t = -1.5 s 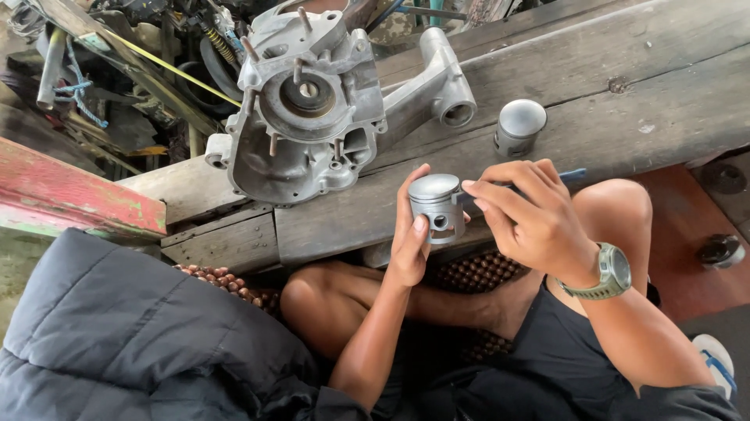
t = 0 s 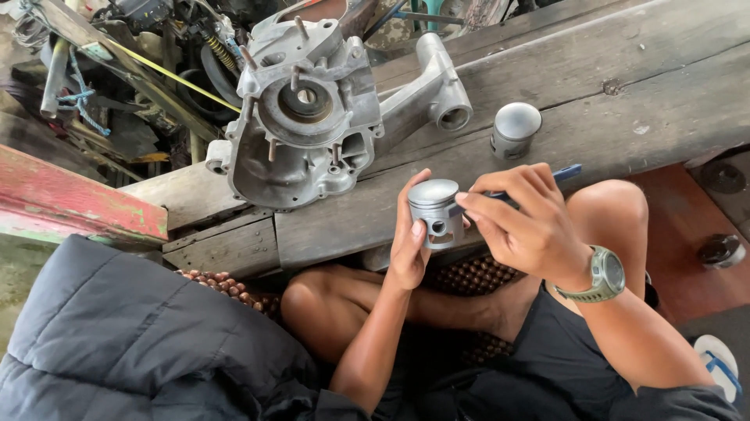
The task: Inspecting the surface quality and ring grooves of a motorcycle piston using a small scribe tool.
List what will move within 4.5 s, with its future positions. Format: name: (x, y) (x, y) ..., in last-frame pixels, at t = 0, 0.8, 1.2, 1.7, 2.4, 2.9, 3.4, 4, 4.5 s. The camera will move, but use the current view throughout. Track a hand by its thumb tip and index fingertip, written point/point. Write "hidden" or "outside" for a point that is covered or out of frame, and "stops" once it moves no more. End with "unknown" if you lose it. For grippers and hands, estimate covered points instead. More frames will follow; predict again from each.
thin blue-handled scribe tool: (518, 188) (515, 189) (514, 188) (506, 199) (513, 194) (509, 195) (517, 176) (512, 189) (517, 178)
left hand: (412, 218)/(419, 167) (414, 222)/(422, 168) (413, 223)/(422, 169) (411, 223)/(419, 170) (414, 225)/(418, 171) (414, 224)/(416, 171) (418, 226)/(416, 170) (423, 227)/(417, 170) (426, 226)/(420, 169)
right hand: (471, 202)/(460, 200) (472, 204)/(459, 206) (473, 202)/(462, 201) (466, 212)/(455, 208) (466, 212)/(455, 204) (463, 214)/(449, 213) (475, 194)/(464, 193) (463, 208)/(449, 217) (473, 193)/(461, 200)

